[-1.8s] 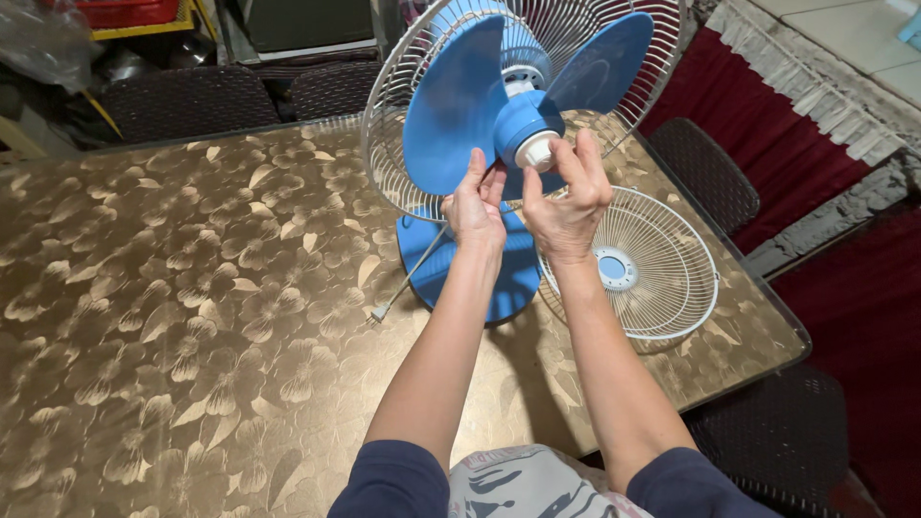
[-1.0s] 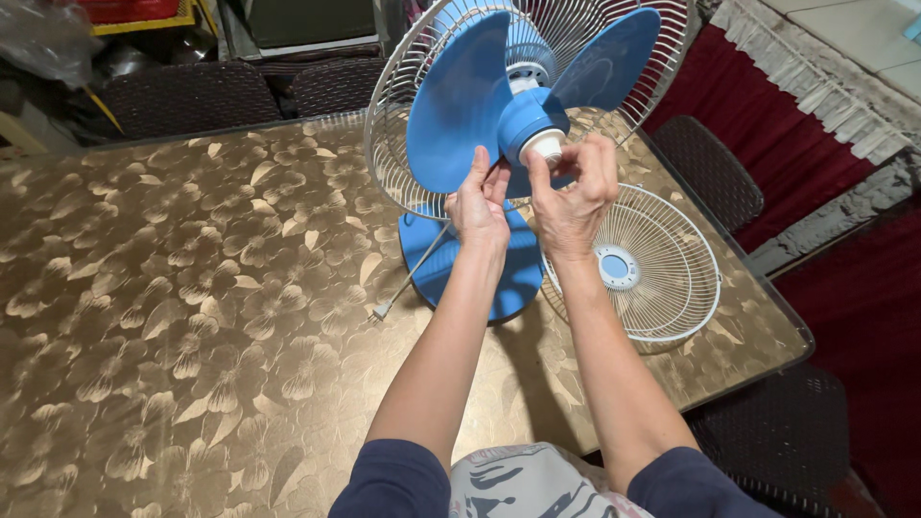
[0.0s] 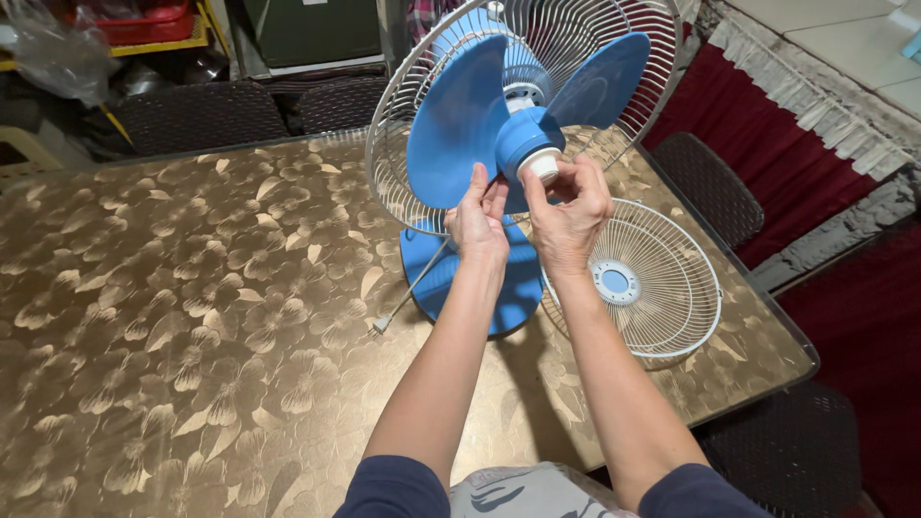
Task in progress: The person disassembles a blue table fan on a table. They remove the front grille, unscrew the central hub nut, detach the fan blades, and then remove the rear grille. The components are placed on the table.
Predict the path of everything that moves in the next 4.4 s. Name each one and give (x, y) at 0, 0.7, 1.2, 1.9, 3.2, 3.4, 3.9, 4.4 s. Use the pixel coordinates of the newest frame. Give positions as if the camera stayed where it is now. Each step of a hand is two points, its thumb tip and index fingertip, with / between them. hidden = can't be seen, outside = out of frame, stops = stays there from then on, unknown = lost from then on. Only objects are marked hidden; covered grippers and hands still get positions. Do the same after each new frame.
white round blade cap nut: (540, 167) (542, 164) (540, 164) (535, 166) (539, 173) (541, 170) (525, 206) (428, 342)
left hand: (478, 167)/(479, 174) (481, 167)/(480, 172) (480, 167)/(480, 172) (479, 165)/(483, 169) (480, 168)/(495, 174) (480, 169)/(495, 174) (475, 189)/(495, 191) (427, 344)/(421, 326)
right hand: (528, 171)/(552, 167) (538, 167)/(555, 169) (536, 164)/(555, 158) (528, 167)/(554, 159) (554, 170)/(557, 170) (557, 167)/(559, 167) (552, 202)/(536, 196) (445, 322)/(430, 330)

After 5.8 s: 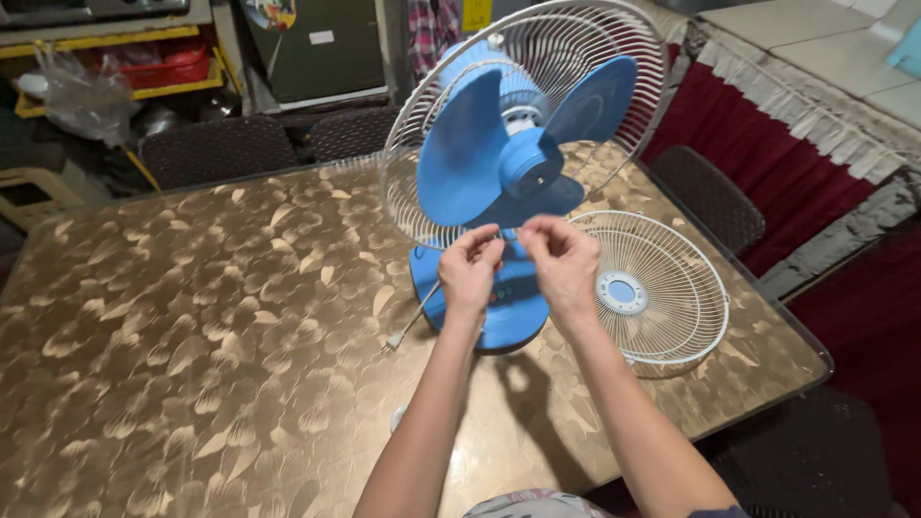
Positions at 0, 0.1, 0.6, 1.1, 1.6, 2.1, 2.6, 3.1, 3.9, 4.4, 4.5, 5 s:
left hand: (499, 240)/(495, 226) (506, 227)/(504, 213) (432, 218)/(405, 204) (394, 139)/(392, 97) (382, 165)/(373, 109) (453, 199)/(455, 181) (450, 186)/(465, 172) (452, 184)/(469, 175) (419, 210)/(433, 207) (501, 59)/(501, 32) (493, 43)/(495, 36) (485, 45)/(489, 46)
right hand: (524, 232)/(525, 227) (536, 207)/(553, 193) (493, 169)/(572, 144) (495, 170)/(559, 144) (495, 167)/(560, 143) (497, 165)/(556, 142) (498, 165)/(555, 130) (497, 175)/(552, 132) (501, 188)/(556, 145) (492, 172)/(563, 139) (494, 173)/(560, 133) (497, 182)/(545, 139)

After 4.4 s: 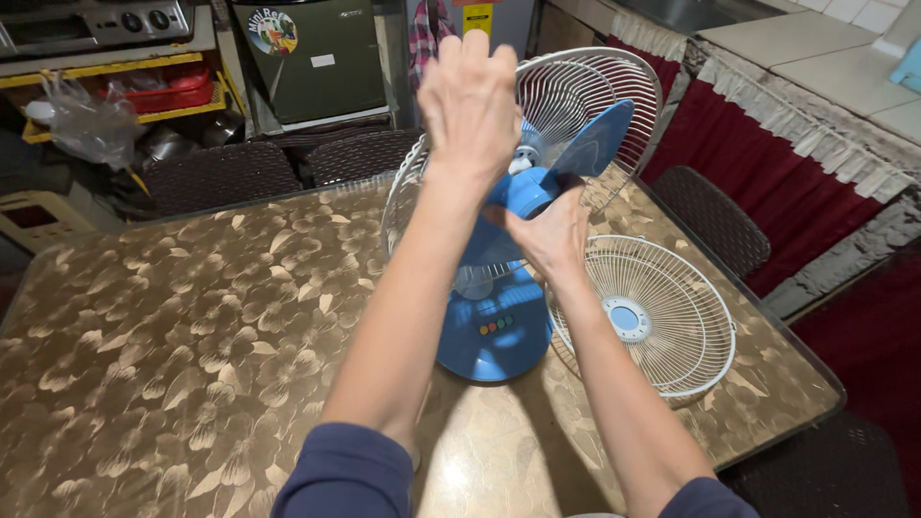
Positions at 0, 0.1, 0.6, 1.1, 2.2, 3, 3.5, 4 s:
blue three-blade fan propeller: (532, 194) (534, 195) (527, 206) (531, 210) (545, 209) stops
left hand: (501, 99)/(501, 74) (493, 82)/(495, 76) (484, 84)/(489, 86) (483, 79)/(489, 79) (415, 161)/(429, 114) (394, 208)/(403, 160) (401, 214)/(405, 158) (392, 238)/(392, 188)
right hand: (493, 210)/(566, 174) (495, 212)/(563, 169) (498, 221)/(547, 177) (502, 231)/(550, 188) (522, 213)/(561, 199) (508, 227)/(552, 162) (518, 215)/(561, 206) (508, 223)/(561, 191)

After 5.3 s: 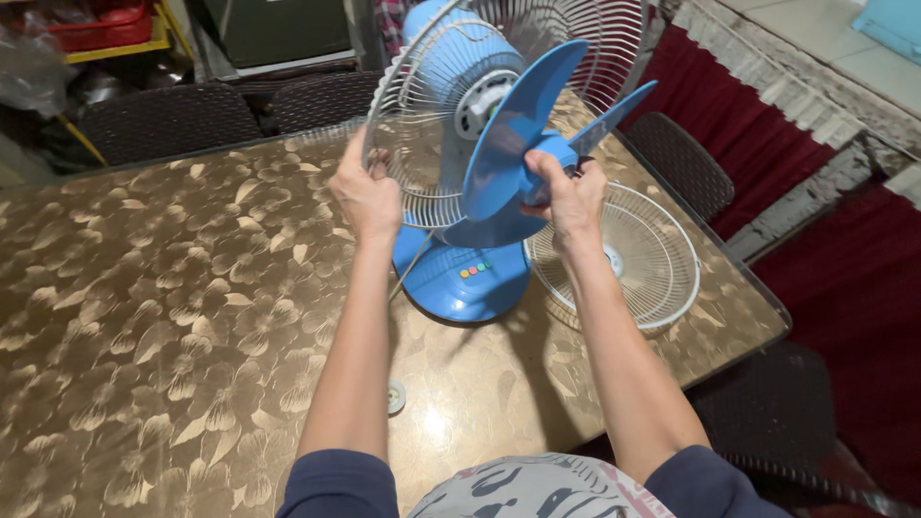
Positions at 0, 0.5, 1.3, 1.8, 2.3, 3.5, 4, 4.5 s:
blue three-blade fan propeller: (548, 164) (584, 240) (523, 360) (548, 353) (582, 339) (603, 274) (594, 281) (594, 281)
white front wire grille with blue badge: (604, 260) (604, 260) (604, 260) (604, 260) (616, 241) (598, 194) (594, 203) (594, 203)
left hand: (374, 169)/(369, 124) (392, 246)/(368, 213) (462, 382)/(462, 372) (486, 392)/(492, 386) (523, 377)/(529, 376) (568, 311)/(552, 290) (547, 259)/(552, 246) (520, 329)/(526, 318)
right hand: (534, 154)/(551, 154) (590, 233)/(591, 236) (498, 372)/(523, 331) (531, 360)/(547, 332) (619, 297)/(622, 300) (618, 246)/(616, 249) (580, 209)/(578, 209) (559, 209)/(556, 209)

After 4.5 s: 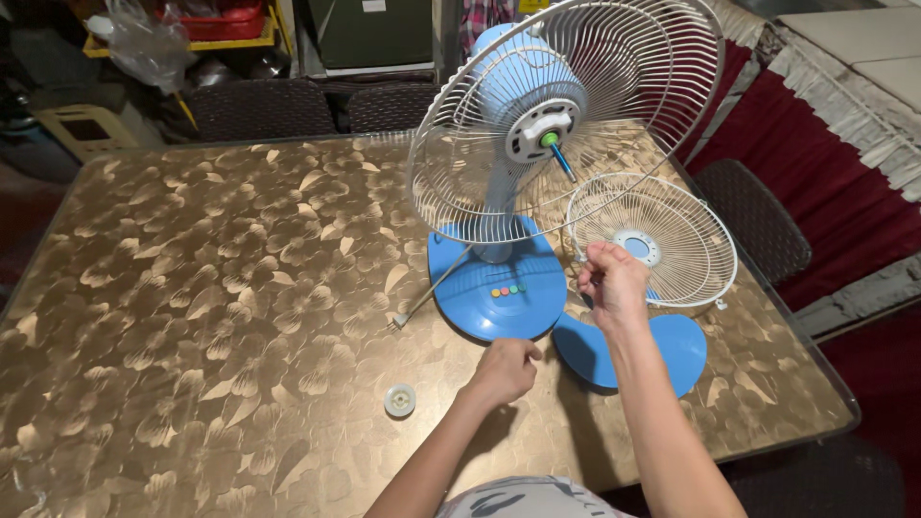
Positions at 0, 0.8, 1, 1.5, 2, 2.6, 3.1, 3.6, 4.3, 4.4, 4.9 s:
left hand: (529, 362)/(539, 352) (460, 174)/(435, 108) (436, 153)/(412, 94) (414, 134)/(424, 94) (417, 150)/(428, 95) (422, 145)/(433, 96) (420, 142)/(431, 98) (420, 146)/(430, 94) (424, 138)/(435, 93) (420, 148)/(432, 96) (424, 144)/(425, 115)
right hand: (592, 248)/(589, 247) (544, 125)/(582, 114) (539, 121)/(568, 126) (527, 129)/(560, 153) (521, 122)/(541, 142) (541, 134)/(535, 124) (553, 110)/(542, 140) (522, 125)/(526, 123) (530, 162)/(549, 140) (518, 150)/(558, 146) (546, 119)/(561, 133)

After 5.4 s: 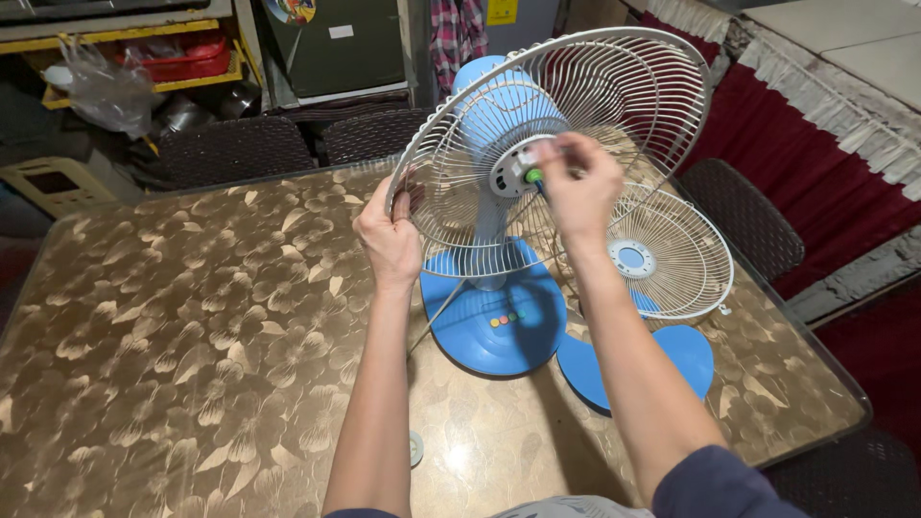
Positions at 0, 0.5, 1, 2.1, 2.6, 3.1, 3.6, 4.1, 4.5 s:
left hand: (404, 195)/(403, 166) (403, 193)/(401, 166) (401, 195)/(390, 157) (394, 180)/(400, 143) stops
right hand: (542, 146)/(557, 137) (534, 154)/(540, 175) (544, 146)/(551, 157) (536, 154)/(539, 168) (517, 166)/(534, 159) (540, 152)/(542, 166) (533, 149)/(549, 152) (517, 163)/(547, 163) (565, 155)/(562, 176)

